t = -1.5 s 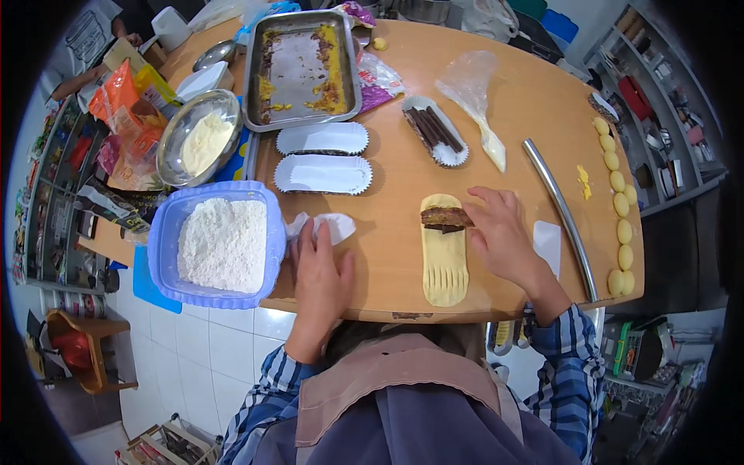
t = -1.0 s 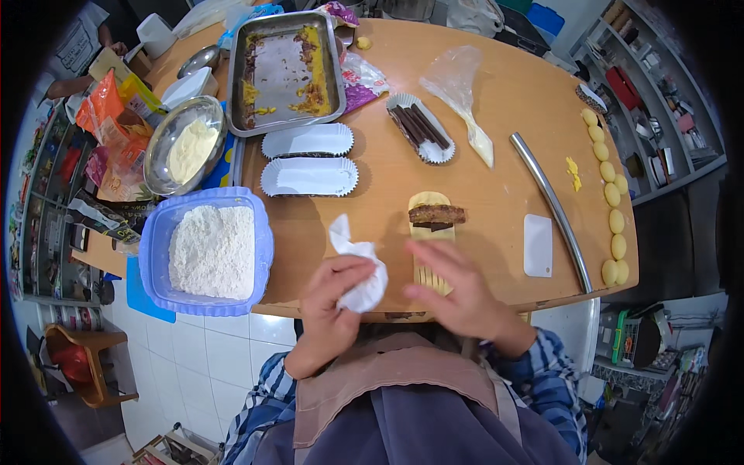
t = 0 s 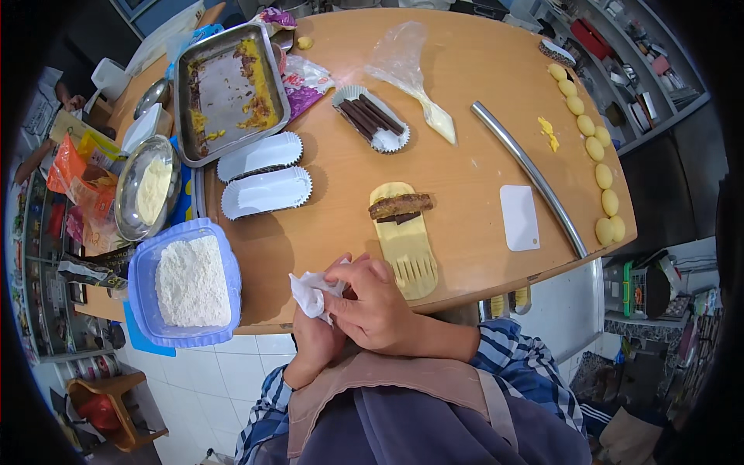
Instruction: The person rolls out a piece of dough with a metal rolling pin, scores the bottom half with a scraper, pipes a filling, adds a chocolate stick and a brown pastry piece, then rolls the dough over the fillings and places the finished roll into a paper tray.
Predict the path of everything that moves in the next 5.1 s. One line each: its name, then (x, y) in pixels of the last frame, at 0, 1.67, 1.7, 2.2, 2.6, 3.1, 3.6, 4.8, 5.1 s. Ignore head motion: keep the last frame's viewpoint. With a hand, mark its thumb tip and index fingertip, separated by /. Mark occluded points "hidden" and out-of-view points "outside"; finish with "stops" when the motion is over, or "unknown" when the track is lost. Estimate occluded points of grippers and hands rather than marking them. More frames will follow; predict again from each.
crumpled white tissue: (314, 294) (326, 303) (328, 302) (280, 248) (283, 240) stops
left hand: (308, 279)/(341, 259) (334, 300)/(351, 292) (337, 299)/(350, 291) (283, 261)/(265, 230) (308, 263)/(292, 235) (347, 210)/(346, 197) (376, 184)/(366, 182) (376, 173)/(375, 164) (382, 182)/(378, 169)
right hand: (335, 310)/(324, 299) (355, 315)/(345, 312) (355, 313)/(346, 309) (479, 227)/(479, 211) (465, 207)/(461, 195) (419, 178)/(415, 174) (398, 186)/(401, 181) (405, 171)/(400, 162) (404, 174)/(400, 167)

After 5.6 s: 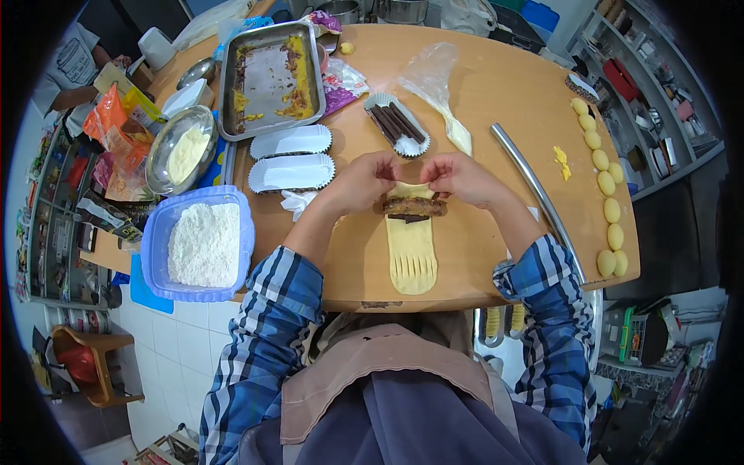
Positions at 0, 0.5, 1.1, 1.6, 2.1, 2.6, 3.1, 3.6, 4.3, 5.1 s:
brown pastry piece: (414, 207) (413, 206) (415, 214) hidden hidden hidden (413, 216) (416, 218) (420, 221) hidden
left hand: (392, 187)/(399, 180) (394, 210)/(394, 196) (393, 220)/(397, 215) (398, 235)/(400, 228) (403, 233)/(407, 222) (402, 260)/(402, 244) (396, 206)/(391, 194) (397, 229)/(398, 214) (400, 216)/(396, 205) (395, 233)/(399, 227)
right hand: (430, 191)/(420, 183) (432, 217)/(421, 198) (434, 219)/(432, 211) (435, 227)/(429, 218) (432, 228)/(429, 221) (440, 243)/(433, 233) (443, 207)/(442, 193) (436, 225)/(438, 212) (419, 232)/(432, 206) (433, 233)/(437, 225)

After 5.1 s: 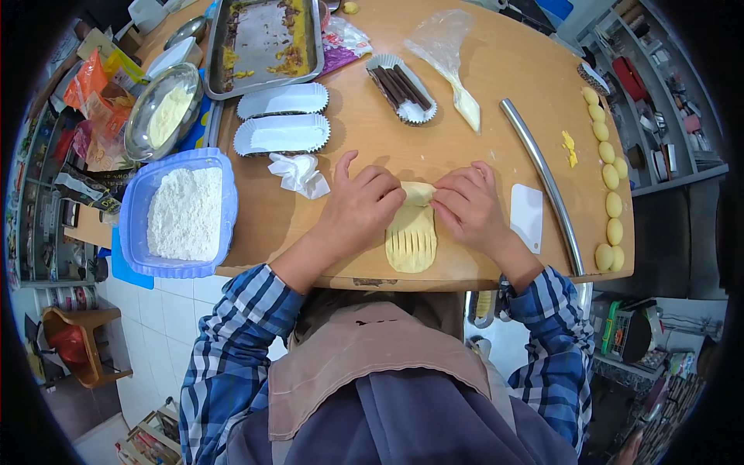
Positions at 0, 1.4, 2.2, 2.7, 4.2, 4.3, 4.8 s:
scored yellow dough piece: (412, 224) (411, 228) (411, 235) (413, 243) (416, 258) stops
white fluted paper tray: (281, 135) (281, 135) (281, 135) (281, 135) (281, 135) (281, 135) (323, 119)
left hand: (391, 205)/(397, 199) (381, 223)/(392, 198) (379, 242)/(384, 226) (382, 254)/(388, 240) (392, 277)/(387, 252) stops
right hand: (433, 207)/(438, 199) (434, 221)/(433, 203) (438, 237)/(438, 218) (441, 248)/(442, 236) (440, 223)/(437, 200) (417, 199)/(404, 172) (389, 168)/(380, 150)

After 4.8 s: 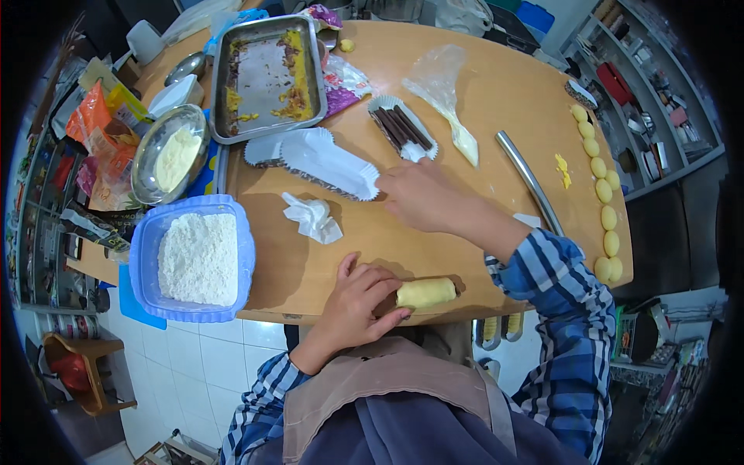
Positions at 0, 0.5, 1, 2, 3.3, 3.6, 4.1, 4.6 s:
white fluted paper tray: (331, 165) (381, 181) (392, 202) stops
left hand: (406, 314)/(400, 287) (402, 311)/(397, 285) (403, 308)/(399, 272) (404, 325)/(408, 280) (399, 314)/(404, 271) (398, 313)/(404, 279) (398, 311)/(413, 272) (394, 310)/(402, 281)
right hand: (395, 208)/(385, 191) (422, 214)/(419, 206) (458, 286)/(451, 264) (444, 321)/(440, 282) (436, 312)/(437, 270) (434, 312)/(436, 277) (429, 311)/(426, 275) (435, 306)/(432, 282)

